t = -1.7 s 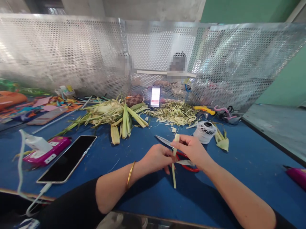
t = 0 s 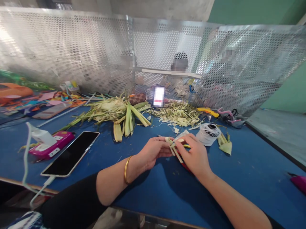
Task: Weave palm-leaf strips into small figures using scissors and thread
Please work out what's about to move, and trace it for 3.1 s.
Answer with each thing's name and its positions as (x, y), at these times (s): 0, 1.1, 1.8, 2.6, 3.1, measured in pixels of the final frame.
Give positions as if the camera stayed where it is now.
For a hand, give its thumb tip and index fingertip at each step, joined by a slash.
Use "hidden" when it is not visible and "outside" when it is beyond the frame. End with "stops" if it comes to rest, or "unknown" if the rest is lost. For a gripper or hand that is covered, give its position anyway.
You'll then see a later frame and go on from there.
pale palm-leaf strip figure: (172, 144) (173, 146) (168, 141) (166, 137) (168, 139)
left hand: (174, 146)/(176, 141) (178, 150)/(179, 152) (175, 142)/(173, 145) (173, 139)/(172, 139) (172, 138)/(171, 140)
right hand: (176, 141)/(176, 146) (177, 141)/(179, 146) (178, 143)/(174, 145) (174, 145)/(174, 149) (175, 142)/(172, 138)

